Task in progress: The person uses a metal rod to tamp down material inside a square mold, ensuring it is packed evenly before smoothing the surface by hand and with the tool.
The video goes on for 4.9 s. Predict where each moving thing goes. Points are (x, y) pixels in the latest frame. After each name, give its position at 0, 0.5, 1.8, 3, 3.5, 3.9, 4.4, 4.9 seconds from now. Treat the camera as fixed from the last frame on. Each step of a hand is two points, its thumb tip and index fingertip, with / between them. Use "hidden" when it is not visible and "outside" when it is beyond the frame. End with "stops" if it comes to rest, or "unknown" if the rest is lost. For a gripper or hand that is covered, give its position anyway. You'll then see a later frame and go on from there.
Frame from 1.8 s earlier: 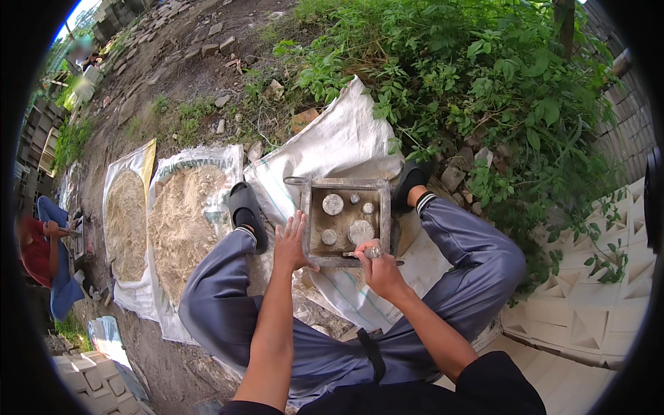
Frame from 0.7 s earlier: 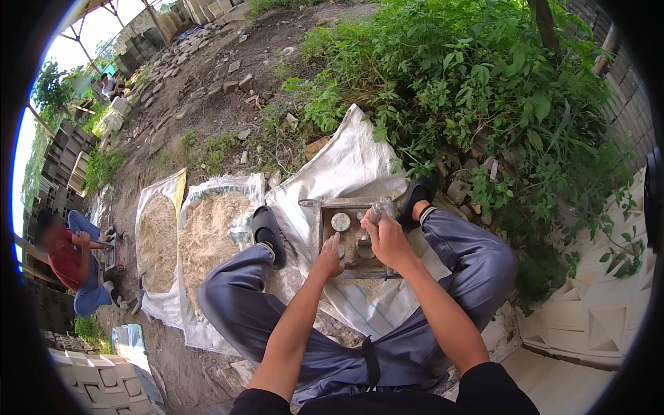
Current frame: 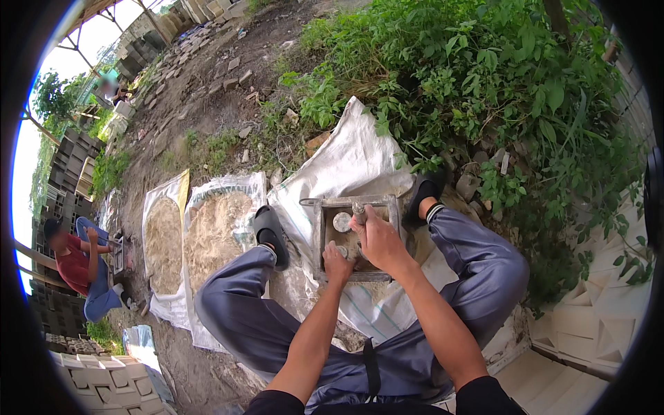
metal tamping rod with flat head: (360, 222) (365, 221) (369, 217) stops
left hand: (356, 258)/(333, 240) (337, 257)/(331, 245) (357, 266)/(358, 264) (358, 274)/(358, 270) (355, 270)/(343, 273) (357, 264)/(349, 269) (353, 263)/(347, 262) (353, 256)/(353, 257)
right hand: (359, 222)/(365, 214) (362, 217)/(366, 216) (364, 215)/(369, 214) (366, 211)/(371, 210) (367, 211)/(371, 209) (367, 210)/(371, 207) (367, 211)/(372, 209) (362, 212)/(372, 202)

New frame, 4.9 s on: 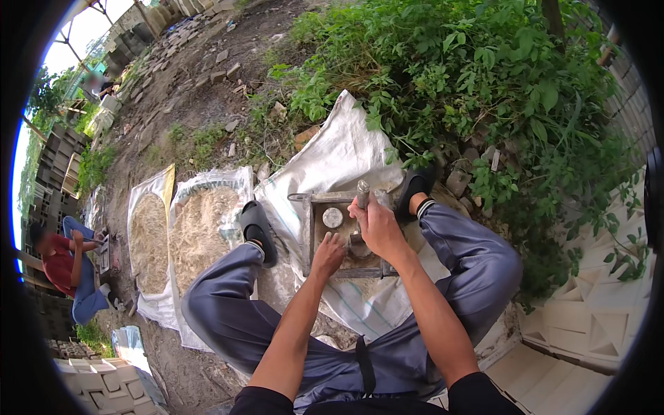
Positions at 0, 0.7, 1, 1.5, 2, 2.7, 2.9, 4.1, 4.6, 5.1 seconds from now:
metal tamping rod with flat head: (361, 212) (362, 211) (360, 212) (358, 210) (357, 210) (367, 213) (377, 224) (359, 245) (338, 243) (324, 252)
left hand: (341, 253)/(342, 253) (334, 239)/(327, 240) (331, 247)/(326, 238) (334, 245)/(328, 243) (357, 268)/(346, 247) (353, 271)/(315, 237) (356, 273)/(312, 237) (345, 278)/(304, 240) (342, 280)/(305, 240) (338, 279)/(304, 240)
right hand: (353, 208)/(363, 198) (356, 206)/(361, 204) (355, 206)/(360, 204) (356, 205)/(360, 203) (353, 203)/(356, 201) (361, 207)/(364, 207) (370, 214)/(372, 215) (353, 244)/(357, 245) (332, 244)/(337, 245) (315, 246)/(320, 246)

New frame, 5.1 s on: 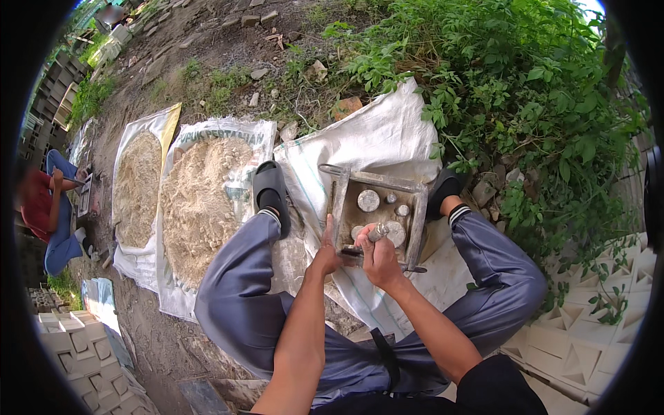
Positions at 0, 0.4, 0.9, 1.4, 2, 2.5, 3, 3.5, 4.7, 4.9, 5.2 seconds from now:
metal tamping rod with flat head: (367, 241) (365, 228) (368, 238) (376, 254) (396, 255) (417, 260) (414, 253) (403, 249) (388, 251) (382, 251) (378, 250)
right hand: (360, 233)/(362, 233) (355, 227)/(357, 225) (361, 236)/(364, 234) (366, 250)/(370, 246) (388, 255)/(393, 250) (405, 258)/(411, 251) (404, 254)/(407, 251) (398, 252)/(400, 251) (383, 251)/(385, 249) (376, 250)/(380, 247) (369, 248)/(372, 246)

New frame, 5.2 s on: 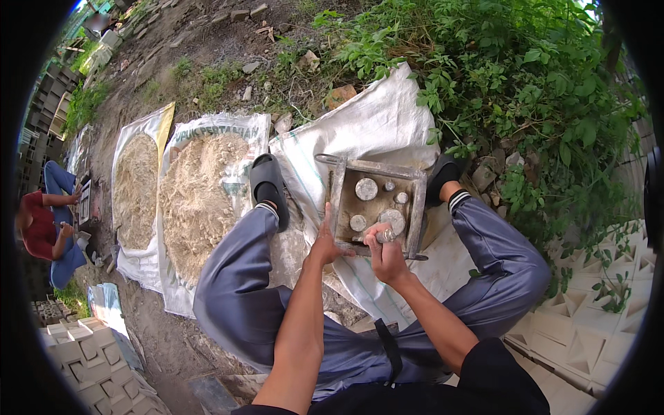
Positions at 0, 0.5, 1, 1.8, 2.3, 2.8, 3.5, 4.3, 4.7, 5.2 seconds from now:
metal tamping rod with flat head: (378, 238) (379, 239) (376, 225) (371, 219) (370, 240) (397, 247) (410, 240) (403, 244) (402, 251) (392, 236)
right hand: (368, 236)/(371, 234) (371, 231)/(371, 232) (365, 226)/(365, 227) (361, 215)/(360, 220) (360, 237)/(365, 233) (386, 243)/(389, 243) (406, 239)/(408, 242) (399, 240)/(399, 243) (393, 243)/(395, 247) (383, 231)/(386, 235)

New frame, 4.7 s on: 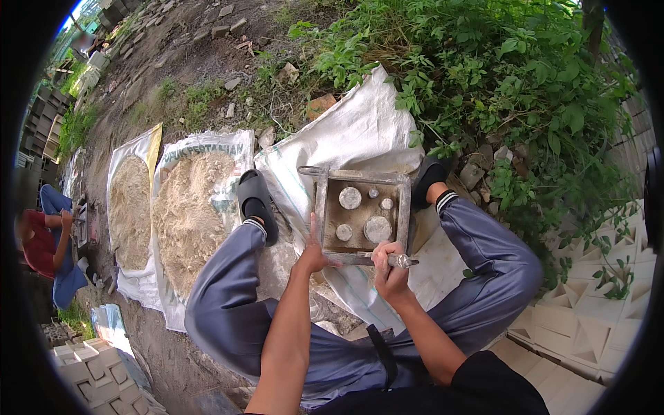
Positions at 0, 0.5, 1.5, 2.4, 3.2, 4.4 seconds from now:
metal tamping rod with flat head: (387, 259) (377, 245) (356, 251) (352, 235) (368, 255) (382, 249)
right hand: (377, 252)/(380, 255) (367, 240)/(371, 244) (352, 244)/(352, 247) (348, 231)/(348, 236) (361, 251)/(366, 253) (375, 252)/(381, 253)

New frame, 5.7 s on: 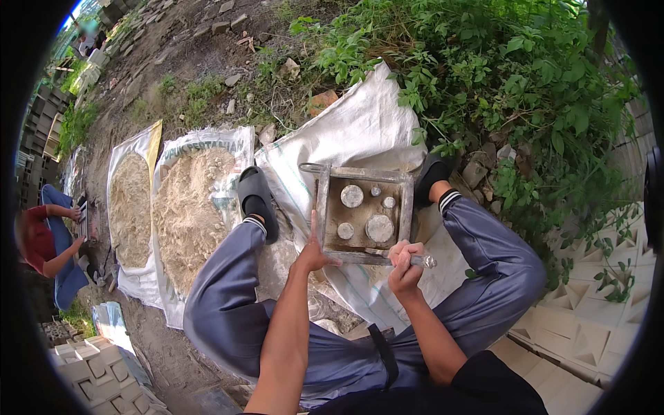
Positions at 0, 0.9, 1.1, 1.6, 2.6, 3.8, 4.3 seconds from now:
metal tamping rod with flat head: (403, 257) (455, 228) (454, 229) (418, 248) hidden (406, 261) (420, 260)
left hand: (342, 265)/(308, 212) (323, 234)/(315, 203) (328, 215)/(305, 200) (300, 194)/(302, 202) (302, 200)/(306, 202) (304, 208)/(284, 200) (366, 241)/(366, 219)
right hand: (402, 252)/(399, 255) (465, 204)/(453, 214) (463, 203)/(456, 203) (421, 231)/(425, 235) (385, 191)/(384, 193) (405, 222)/(405, 214) (417, 236)/(431, 233)

